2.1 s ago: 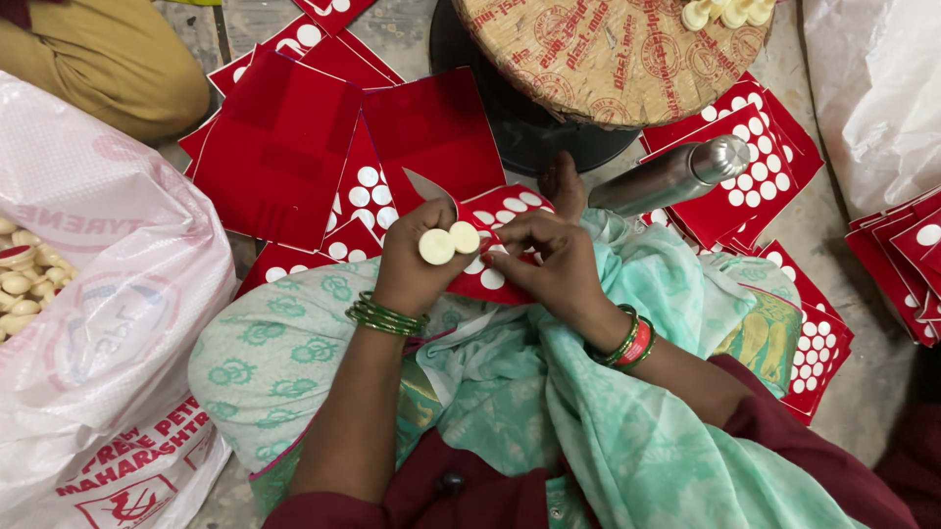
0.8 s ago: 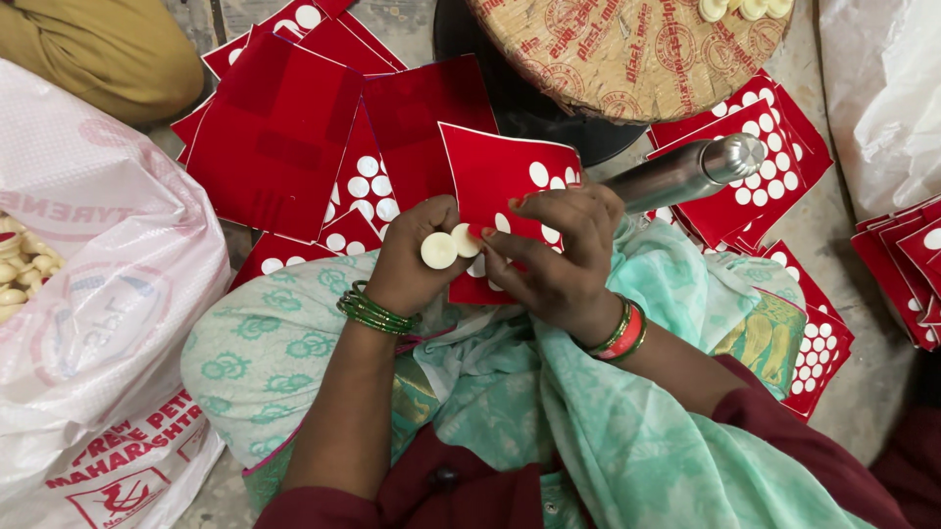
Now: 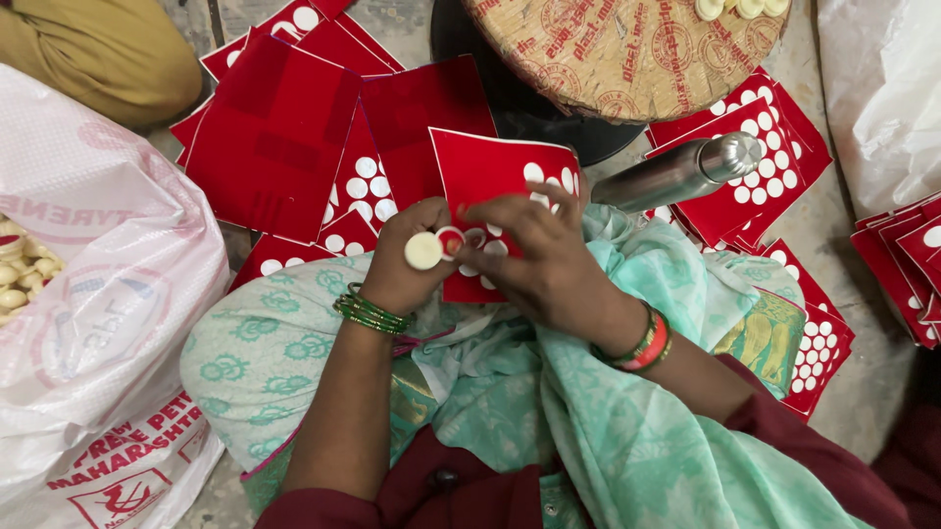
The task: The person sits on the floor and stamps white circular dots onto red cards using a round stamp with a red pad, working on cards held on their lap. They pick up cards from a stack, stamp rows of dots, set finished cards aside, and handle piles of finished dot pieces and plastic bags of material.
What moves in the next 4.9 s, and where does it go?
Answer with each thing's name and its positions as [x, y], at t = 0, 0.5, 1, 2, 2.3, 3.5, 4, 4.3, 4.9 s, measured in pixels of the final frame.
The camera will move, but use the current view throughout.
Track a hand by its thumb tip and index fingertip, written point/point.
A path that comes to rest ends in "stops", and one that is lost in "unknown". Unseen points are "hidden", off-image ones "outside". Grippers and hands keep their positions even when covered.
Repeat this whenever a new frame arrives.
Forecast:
red felt sticker sheet with white dots: [503, 213] [524, 230] [506, 217] [514, 227] [532, 214] [518, 221] [520, 220] [524, 216] [546, 243]
pair of cream chess pawns: [437, 247] [444, 261] [429, 247] [461, 273] [461, 258] [465, 238] [460, 238] [439, 234] [424, 247]
left hand: [474, 246]/[455, 238] [494, 259]/[451, 254] [474, 236]/[436, 238] [469, 266]/[464, 248] [479, 244]/[475, 233] [470, 244]/[459, 232] [468, 236]/[457, 231] [463, 231]/[464, 213] [462, 251]/[448, 236]
right hand: [484, 269]/[454, 251] [492, 180]/[492, 120] [489, 228]/[491, 190] [500, 245]/[501, 232] [520, 220]/[527, 206] [474, 261]/[464, 262] [471, 270]/[443, 248] [462, 280]/[422, 248] [528, 179]/[532, 152]

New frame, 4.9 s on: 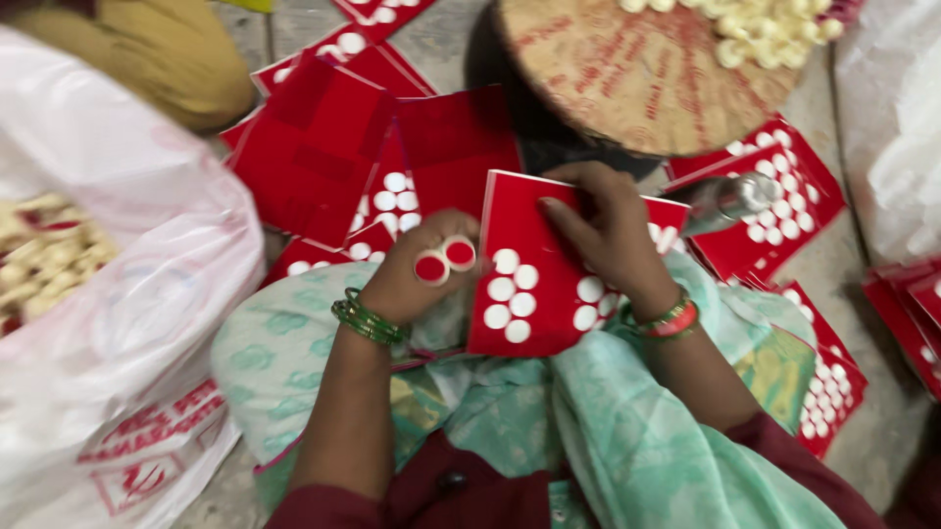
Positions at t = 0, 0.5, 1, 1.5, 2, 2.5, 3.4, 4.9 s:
red felt sticker sheet with white dots: [562, 264] [561, 275] [548, 237] [527, 215] [501, 186] [510, 212] [520, 232] [515, 266]
pair of cream chess pawns: hidden hidden hidden outside [437, 183] [426, 185] [444, 216] [459, 241]
left hand: [482, 267]/[469, 251] [49, 195]/[45, 170] [492, 214]/[504, 163] [493, 198]/[509, 182] [452, 181]/[470, 214] [447, 183]/[477, 188] [481, 228]/[470, 221] [488, 249]/[480, 236]
right hand: [548, 203]/[554, 178] [539, 217]/[548, 193] [565, 108]/[594, 66] outside [444, 206]/[455, 189] [516, 189]/[522, 162] [528, 167]/[549, 125] [519, 225]/[509, 223]

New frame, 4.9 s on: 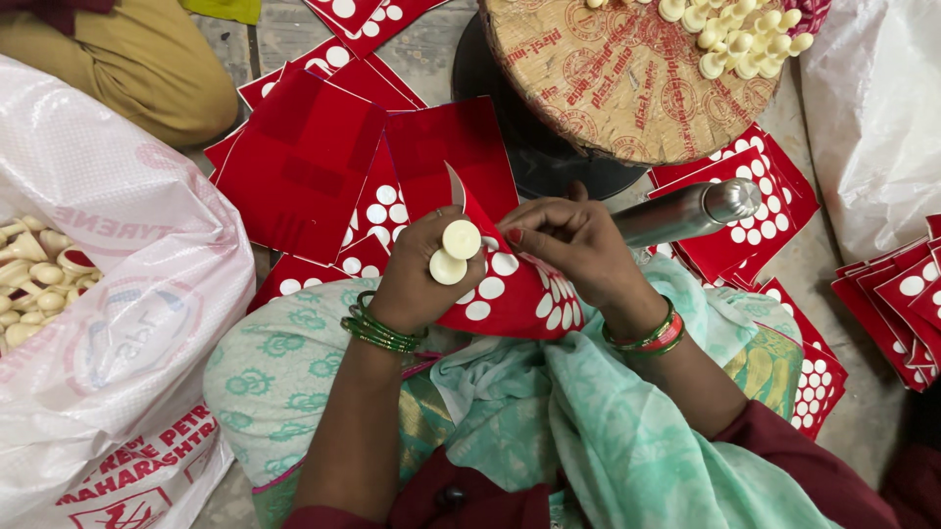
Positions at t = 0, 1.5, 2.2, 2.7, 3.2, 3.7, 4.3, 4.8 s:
red felt sticker sheet with white dots: [512, 276] [501, 272] [512, 282] [522, 255] [521, 255] [505, 259] [520, 267] [535, 265]
pair of cream chess pawns: [454, 253] [439, 235] [446, 241] [466, 253] [468, 254] [455, 245] [469, 256] [440, 243]
left hand: [484, 260]/[476, 247] [478, 249]/[468, 241] [485, 255]/[474, 239] [494, 260]/[486, 245] [490, 269]/[490, 242] [475, 258]/[473, 235] [490, 280]/[491, 251] [482, 256]/[476, 235]
right hand: [514, 235]/[504, 233] [490, 264]/[490, 248] [510, 241]/[504, 244] [509, 251]/[515, 240] [490, 258]/[497, 248] [487, 263]/[473, 236] [483, 260]/[492, 256] [525, 206]/[538, 174]

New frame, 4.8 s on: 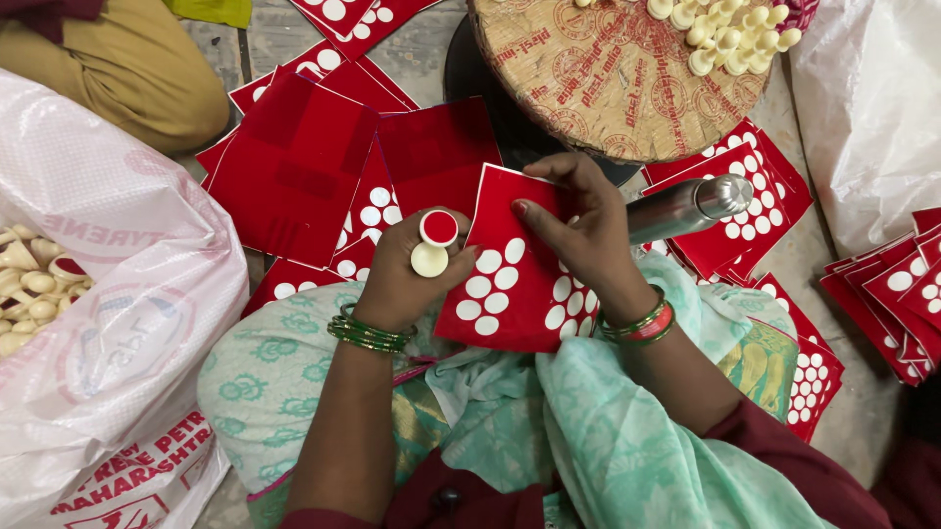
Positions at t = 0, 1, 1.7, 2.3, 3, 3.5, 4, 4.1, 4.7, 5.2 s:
red felt sticker sheet with white dots: [529, 264] [516, 288] [517, 285] [496, 278] [497, 274] [494, 273] [515, 288] [511, 291] [512, 292] [509, 245]
pair of cream chess pawns: [434, 244] [446, 245] [448, 236] [467, 247] [467, 246] [462, 247] [447, 253] [443, 255] hidden hidden
left hand: [476, 257]/[470, 236] [482, 245]/[469, 230] [474, 246]/[463, 227] [489, 259]/[488, 231] [480, 257]/[481, 239] [477, 256]/[475, 237] [477, 259]/[476, 224] [475, 270]/[477, 240] outside/[24, 190] [473, 231]/[465, 200]
right hand: [518, 206]/[530, 173] [503, 253]/[497, 243] [520, 233]/[535, 224] [460, 263]/[463, 274] [462, 270]/[468, 270] [465, 281]/[459, 268] [524, 229]/[525, 164] [503, 227]/[486, 191] [512, 215]/[522, 213] [582, 60]/[612, 34]

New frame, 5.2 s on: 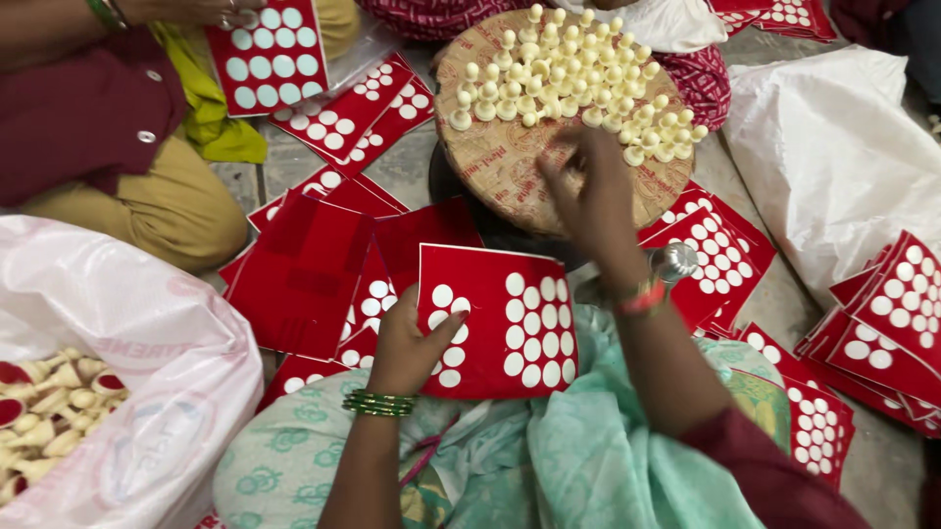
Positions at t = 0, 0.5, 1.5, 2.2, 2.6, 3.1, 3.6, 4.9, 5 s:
red felt sticker sheet with white dots: [497, 322] [472, 312] [463, 319] [471, 273] [507, 317] [510, 326] [498, 326] [474, 349] [474, 349]
pair of cream chess pawns: hidden [546, 118] [532, 161] [422, 292] [479, 304] [482, 300] [441, 317] [423, 333] [426, 334]
left hand: [463, 313]/[454, 286] [441, 299]/[430, 272] [433, 291]/[421, 251] [411, 270]/[420, 240] [486, 303]/[484, 301] [491, 310]/[491, 315] [463, 323]/[472, 315] [450, 316]/[435, 322] [449, 318]/[435, 323]
right hand: [537, 165]/[557, 143] [531, 132]/[536, 123] [524, 153]/[523, 153] [458, 311]/[453, 280] [495, 325]/[490, 296] [497, 311]/[470, 283] [520, 253]/[509, 220] [461, 322]/[457, 300] [462, 321]/[457, 302]

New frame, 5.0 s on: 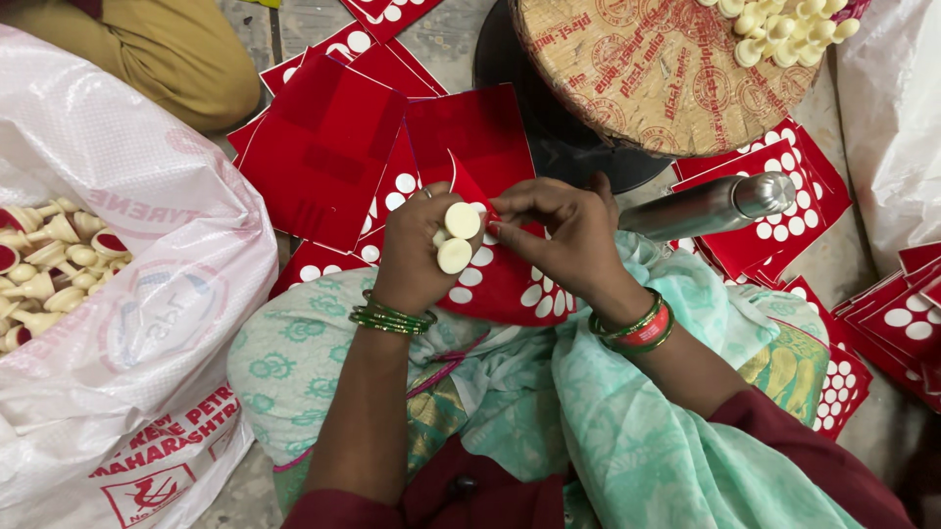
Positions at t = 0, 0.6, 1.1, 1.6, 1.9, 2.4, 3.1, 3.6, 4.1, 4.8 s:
red felt sticker sheet with white dots: [507, 262] [512, 258] [512, 246] [512, 246] [508, 245] [514, 244] [512, 245] [510, 246] [517, 256] [485, 211]
pair of cream chess pawns: [457, 238] [465, 240] [471, 239] [472, 238] [466, 239] [478, 251] [428, 234] [428, 232] [442, 236] [395, 212]
left hand: [485, 224]/[468, 228] [494, 230]/[474, 232] [490, 238]/[487, 225] [488, 235]/[482, 226] [488, 241]/[487, 222] [500, 252]/[494, 228] [478, 219]/[462, 224] [478, 215]/[469, 201] [491, 250]/[473, 240] [456, 214]/[427, 227]
right hand: [498, 230]/[496, 208] [523, 211]/[521, 209] [491, 224]/[505, 226] [490, 240]/[498, 231] [510, 254]/[493, 237] [487, 230]/[478, 214] [544, 175]/[548, 144] [530, 182]/[531, 165] [523, 181]/[521, 173] [498, 192]/[518, 153]

